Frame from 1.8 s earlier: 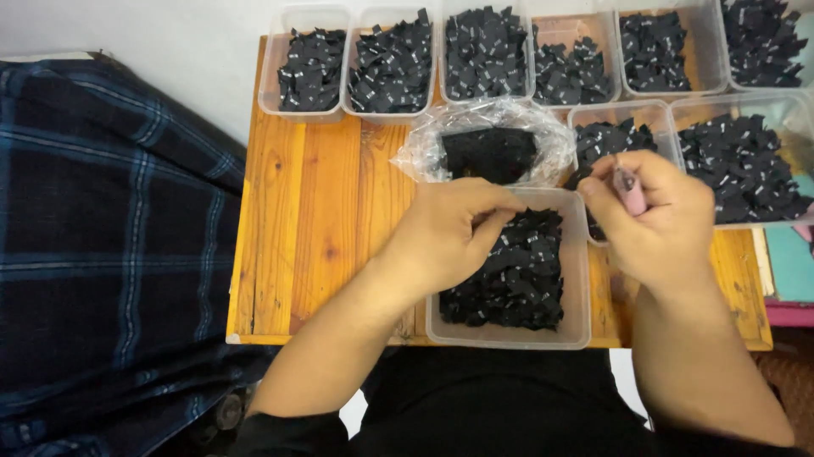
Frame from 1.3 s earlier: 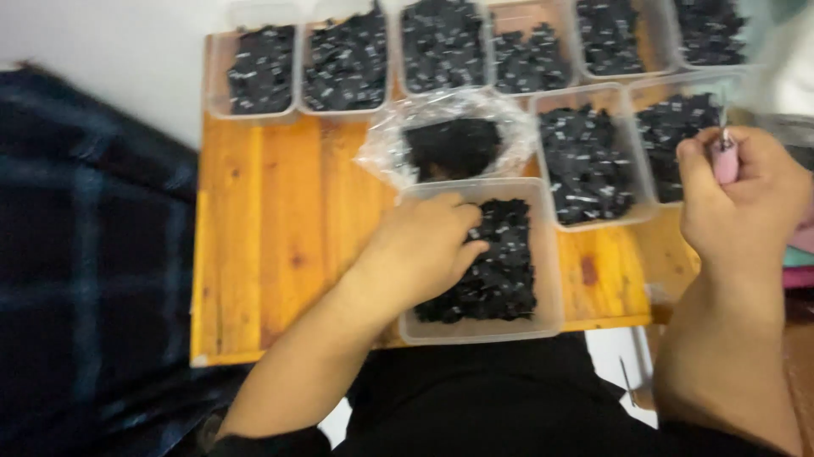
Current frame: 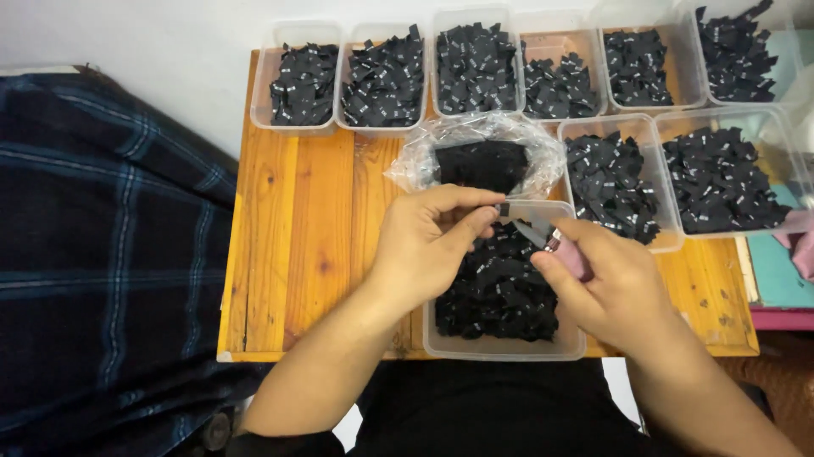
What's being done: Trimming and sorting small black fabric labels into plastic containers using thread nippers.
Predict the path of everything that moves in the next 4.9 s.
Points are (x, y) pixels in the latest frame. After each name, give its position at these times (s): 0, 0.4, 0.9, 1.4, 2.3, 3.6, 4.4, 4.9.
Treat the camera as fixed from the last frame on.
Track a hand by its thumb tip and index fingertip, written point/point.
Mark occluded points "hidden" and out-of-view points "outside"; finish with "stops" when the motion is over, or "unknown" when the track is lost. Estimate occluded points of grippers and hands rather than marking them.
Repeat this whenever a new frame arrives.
pink-handled thread nippers: (556, 245) (550, 236) (546, 235) (542, 232) (538, 230) (558, 219) (531, 227) (524, 205)
small black fabric label: (501, 209) (504, 202) (507, 202) (506, 202) (507, 204) (502, 200) (489, 197) (480, 184)
left hand: (495, 214)/(506, 198) (495, 207)/(504, 182) (498, 211)/(503, 180) (498, 211)/(504, 180) (496, 211)/(506, 180) (494, 207)/(496, 182) (487, 203)/(485, 194) (478, 192)/(482, 178)
right hand: (541, 263)/(554, 226) (540, 248)/(543, 216) (537, 247)/(542, 220) (531, 242)/(535, 208) (528, 237)/(532, 211) (546, 228)/(546, 207) (536, 235)/(518, 232) (526, 216)/(515, 215)

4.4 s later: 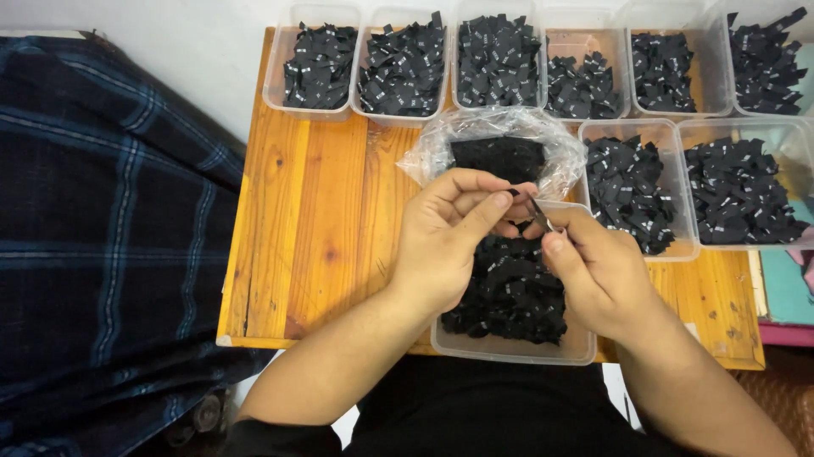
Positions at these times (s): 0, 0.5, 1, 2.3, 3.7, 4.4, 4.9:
pink-handled thread nippers: (549, 226) (544, 204) (539, 209) (540, 211) (540, 213) (566, 193) (557, 184)
small black fabric label: (513, 193) (502, 179) (510, 185) (513, 190) (512, 190) (517, 189) (507, 188)
left hand: (510, 198)/(508, 190) (500, 187)/(505, 173) (505, 190)/(509, 178) (507, 193)/(508, 185) (510, 196)/(511, 192) (513, 191)/(514, 179) (517, 195)/(515, 174)
right hand: (556, 235)/(535, 230) (547, 215)/(533, 214) (533, 212)/(533, 209) (534, 212)/(531, 216) (534, 211)/(529, 216) (567, 197)/(545, 190) (549, 193)/(557, 183)

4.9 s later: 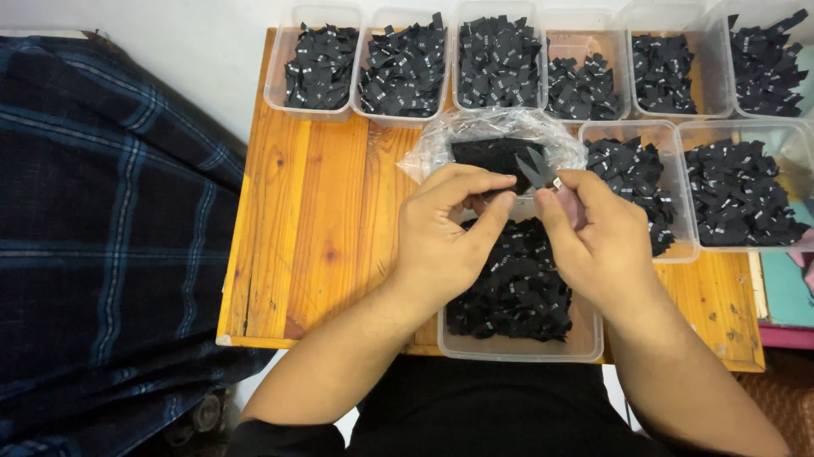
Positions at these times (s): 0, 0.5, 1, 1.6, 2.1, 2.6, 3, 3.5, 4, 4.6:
pink-handled thread nippers: (556, 185) (561, 189) (568, 206) (582, 208) (575, 205) (551, 219) (551, 220) (551, 216) (583, 205) (578, 211)
small black fabric label: (506, 189) (495, 190) (517, 198) (533, 217) (528, 195) (521, 198) (523, 201) (523, 200) (519, 202) (535, 218)
left hand: (515, 196)/(514, 175) (505, 193)/(498, 179) (519, 205)/(515, 188) (537, 234)/(536, 183) (521, 200)/(527, 188) (517, 203)/(519, 192) (522, 204)/(523, 195) (521, 206)/(524, 196) (496, 199)/(524, 191) (529, 225)/(541, 192)
right hand: (548, 194)/(556, 184) (550, 198)/(563, 173) (540, 212)/(552, 182) (547, 213)/(549, 211) (570, 221)/(542, 204) (548, 217)/(537, 223) (547, 216)/(537, 226) (561, 217)/(541, 232) (555, 209)/(554, 195) (548, 219)/(550, 218)

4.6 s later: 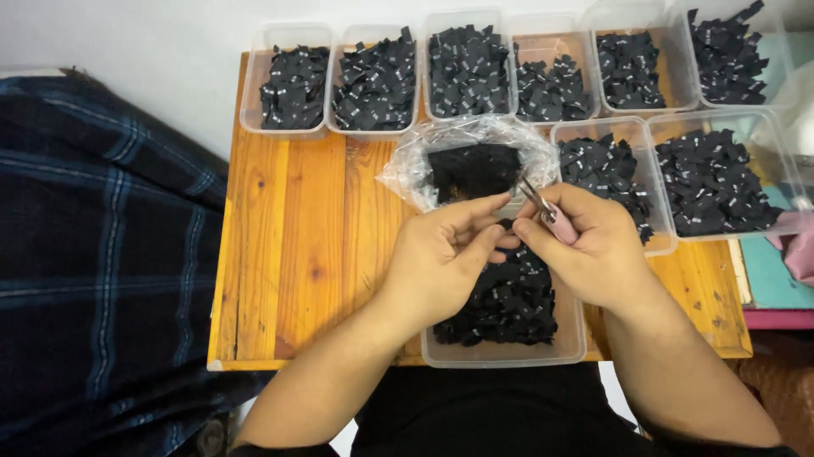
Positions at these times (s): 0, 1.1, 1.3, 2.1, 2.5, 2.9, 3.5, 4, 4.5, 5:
pink-handled thread nippers: (549, 215) (631, 170) (628, 181) (546, 198) (553, 193) (563, 184) (550, 207) (550, 207) (528, 214) (507, 218)
small black fabric label: hidden hidden hidden (490, 207) (489, 205) (500, 189) (471, 223) (488, 219) (475, 209) (475, 207)
left hand: (501, 232)/(510, 198) (460, 250)/(499, 233) (479, 242)/(501, 210) (468, 208)/(465, 184) (462, 204)/(460, 174) (485, 218)/(484, 191) (469, 227)/(456, 228) (484, 229)/(485, 222) (472, 214)/(474, 207) (479, 209)/(476, 199)
right hand: (522, 224)/(524, 223) (610, 177)/(608, 155) (595, 187)/(580, 173) (508, 212)/(513, 212) (511, 211)/(514, 208) (520, 198)/(521, 195) (506, 214)/(505, 206) (501, 219)/(501, 211) (528, 219)/(496, 224) (510, 218)/(502, 236)

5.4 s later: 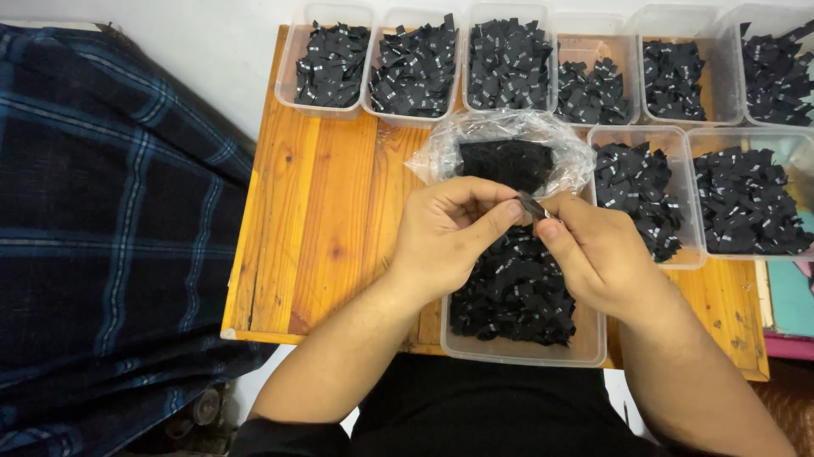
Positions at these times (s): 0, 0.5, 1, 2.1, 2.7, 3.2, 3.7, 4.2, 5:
pink-handled thread nippers: (543, 213) (568, 189) (585, 199) (589, 206) (577, 207) (562, 219) (563, 221) (558, 225) (555, 223)
small black fabric label: (520, 197) (521, 198) (511, 190) (543, 226) (523, 203) (523, 214) stops
left hand: (525, 202)/(521, 192) (519, 199)/(517, 188) (509, 199)/(500, 187) (542, 225)/(537, 194) (514, 207)/(519, 202) (514, 215)/(517, 213) (516, 216)/(519, 216) (520, 221)/(520, 217) (523, 221)/(522, 210)
right hand: (546, 210)/(535, 229) (577, 188)/(550, 201) (552, 207)/(550, 198) (546, 224)/(549, 219) (579, 216)/(557, 195) (555, 230)/(547, 204) (553, 234)/(548, 206) (547, 237)/(538, 211) (549, 224)/(538, 219)

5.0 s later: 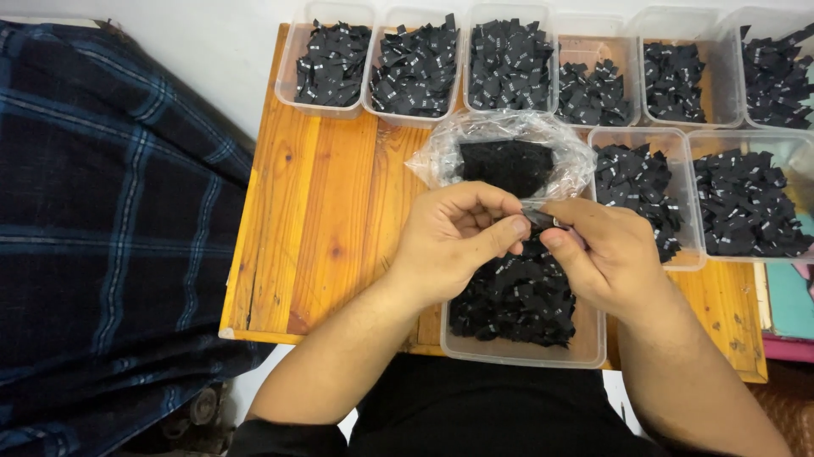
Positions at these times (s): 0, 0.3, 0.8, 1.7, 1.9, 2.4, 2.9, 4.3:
pink-handled thread nippers: (557, 223) (565, 214) (550, 219) (563, 208) (578, 206) (589, 217) (599, 210) (583, 217)
small black fabric label: (527, 216) (523, 209) (521, 205) (521, 199) (519, 198) (537, 212) (543, 220) (531, 204)
left hand: (525, 222)/(524, 210) (518, 211)/(519, 199) (517, 208)/(519, 200) (515, 200)/(515, 188) (521, 209)/(519, 198) (535, 221)/(540, 205) (540, 228)/(551, 208) (522, 211)/(528, 198)
right hand: (551, 225)/(540, 219) (562, 212)/(543, 212) (546, 218)/(536, 222) (563, 206)/(540, 212) (567, 219)/(552, 208) (552, 221)/(553, 212) (559, 211)/(560, 219) (569, 230)/(548, 206)

